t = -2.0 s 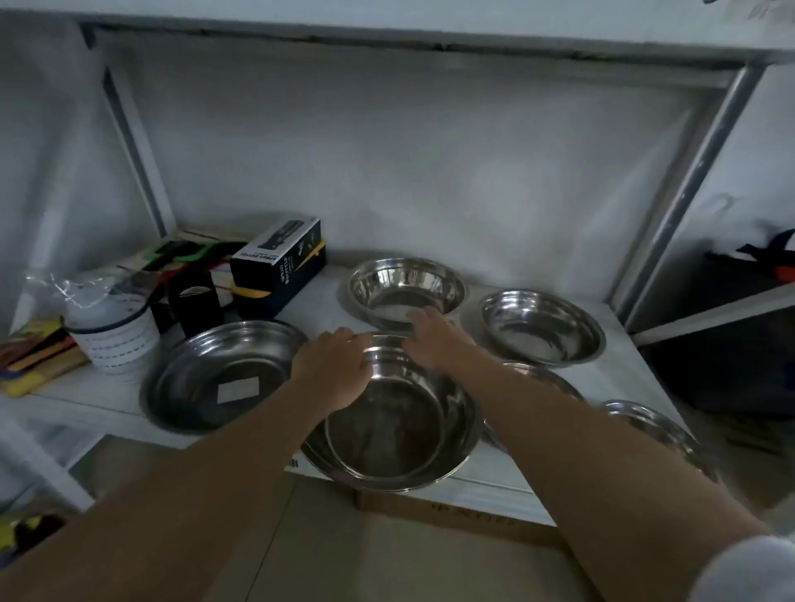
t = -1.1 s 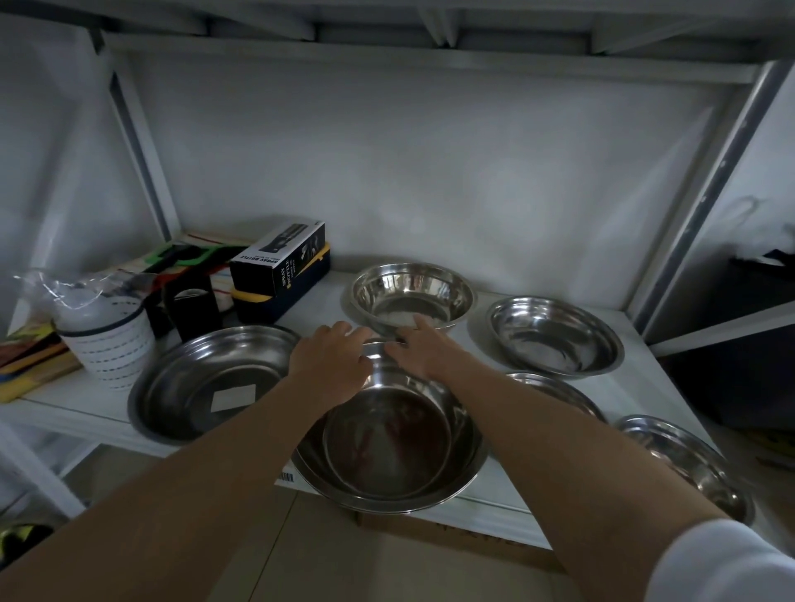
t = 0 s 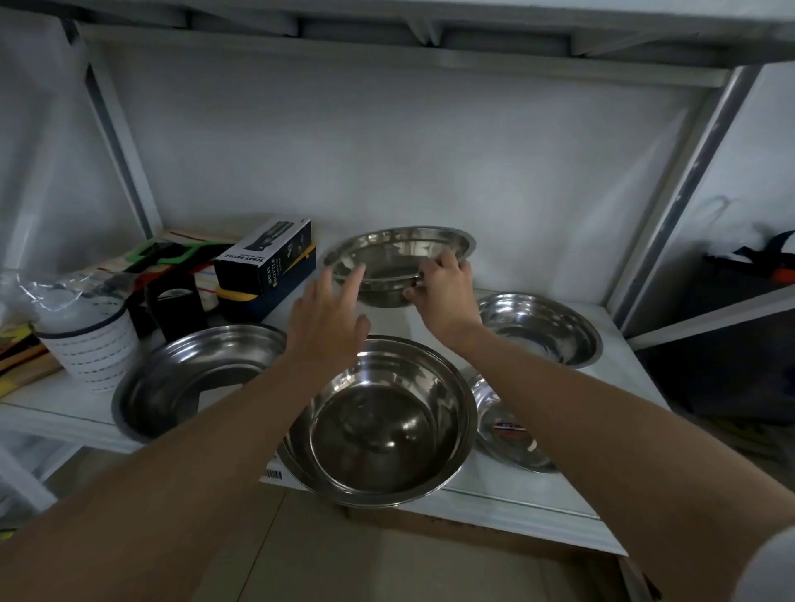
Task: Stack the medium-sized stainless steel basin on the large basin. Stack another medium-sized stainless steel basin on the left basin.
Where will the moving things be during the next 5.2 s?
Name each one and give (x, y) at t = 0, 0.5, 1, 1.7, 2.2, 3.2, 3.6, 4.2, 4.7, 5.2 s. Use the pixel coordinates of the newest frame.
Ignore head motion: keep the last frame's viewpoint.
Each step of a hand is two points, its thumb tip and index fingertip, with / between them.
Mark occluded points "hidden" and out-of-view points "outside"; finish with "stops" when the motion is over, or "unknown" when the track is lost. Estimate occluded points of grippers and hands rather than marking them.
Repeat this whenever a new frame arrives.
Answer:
deep medium steel basin: (397, 263) (380, 289) (385, 370) (373, 408) (376, 421) (368, 435) stops
shallow medium steel basin: (539, 329) (539, 329) (539, 329) (539, 329) (539, 329) (509, 306) (341, 284) (243, 310) (202, 358) (234, 354)
left hand: (360, 314)/(357, 266) (373, 315)/(382, 313) (382, 358)/(376, 344) (286, 363)/(282, 367) (291, 381)/(281, 391) (322, 350)/(318, 344) (288, 277)/(280, 270) (171, 338)/(172, 302) (112, 367)/(120, 367) (160, 373)/(172, 366)
right hand: (413, 284)/(422, 267) (466, 265)/(476, 263) (466, 343)/(456, 344) (459, 366)/(450, 355) (457, 377)/(455, 374) (496, 313)/(491, 300) (353, 324)/(340, 318) (307, 313)/(314, 300) (287, 350)/(290, 347) (310, 340)/(323, 333)

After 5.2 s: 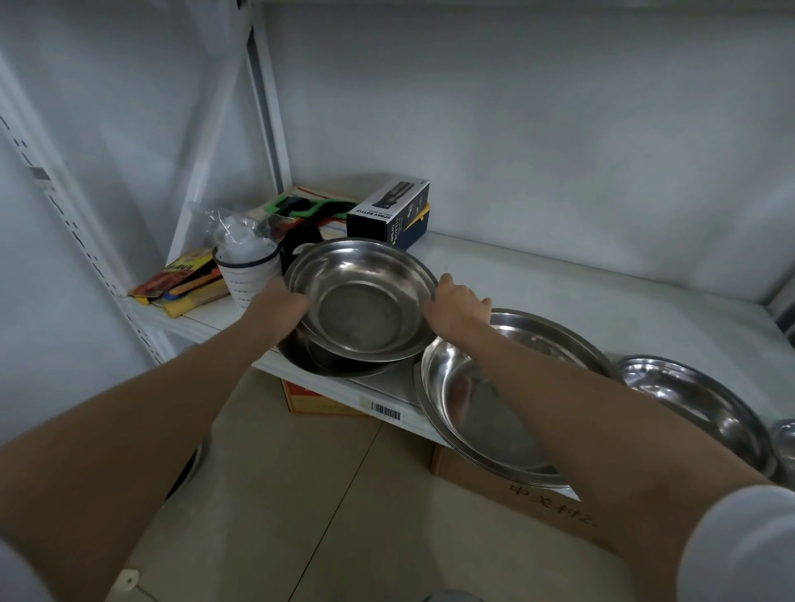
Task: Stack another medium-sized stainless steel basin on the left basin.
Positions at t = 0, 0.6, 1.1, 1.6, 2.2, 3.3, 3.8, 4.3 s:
shallow medium steel basin: (363, 300) (355, 299) (346, 312) (344, 327) (346, 327) (532, 375) (525, 388) (531, 401)
steel basin with white label: (333, 355) (333, 355) (333, 355) (333, 355) (343, 335) (574, 408) (562, 416) hidden
left hand: (309, 307)/(316, 303) (282, 297)/(284, 303) (267, 306)/(275, 319) (269, 328)/(276, 337) (279, 330)/(281, 323) (432, 334)/(434, 332) (422, 347)/(426, 357) (485, 323)/(493, 286)
right hand: (432, 296)/(443, 292) (432, 286)/(423, 287) (421, 291)/(412, 290) (410, 306)/(412, 303) (413, 304)/(412, 303) (607, 344)/(595, 343) (600, 351)/(589, 343) (589, 317)/(586, 297)

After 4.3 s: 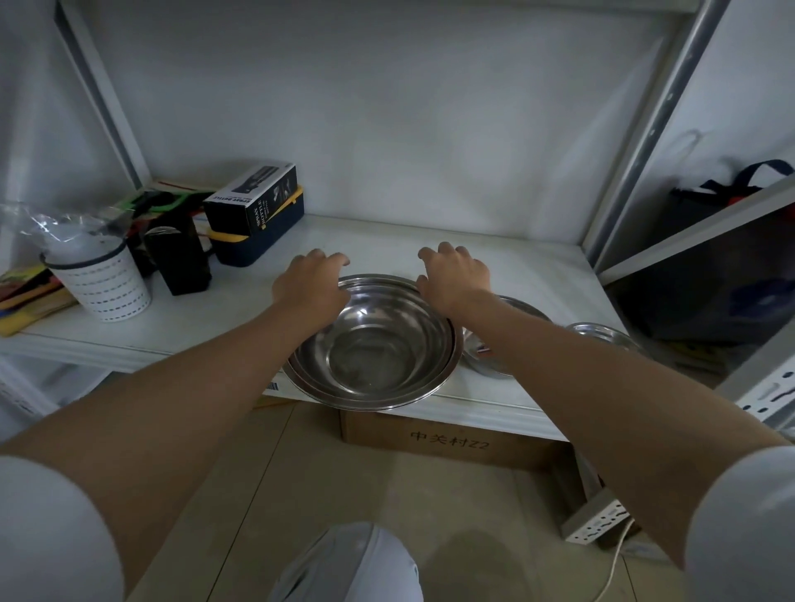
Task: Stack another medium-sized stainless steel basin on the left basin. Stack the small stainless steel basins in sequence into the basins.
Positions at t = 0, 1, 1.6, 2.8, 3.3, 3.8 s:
small steel basin with red sticker: (503, 336) (504, 334) (524, 252) (370, 335) (374, 343) (374, 343)
smallest steel bowl: (605, 341) (605, 341) (605, 341) (605, 341) (605, 341) (593, 359)
left hand: (339, 287)/(344, 254) (426, 314)/(428, 291) (438, 272)/(435, 257) (312, 322)/(319, 317) (366, 297)/(366, 288) (477, 313)/(479, 295)
right hand: (424, 269)/(424, 254) (550, 313)/(547, 315) (586, 236)/(586, 228) (425, 302)/(417, 301) (456, 281)/(448, 274) (612, 344)/(626, 322)

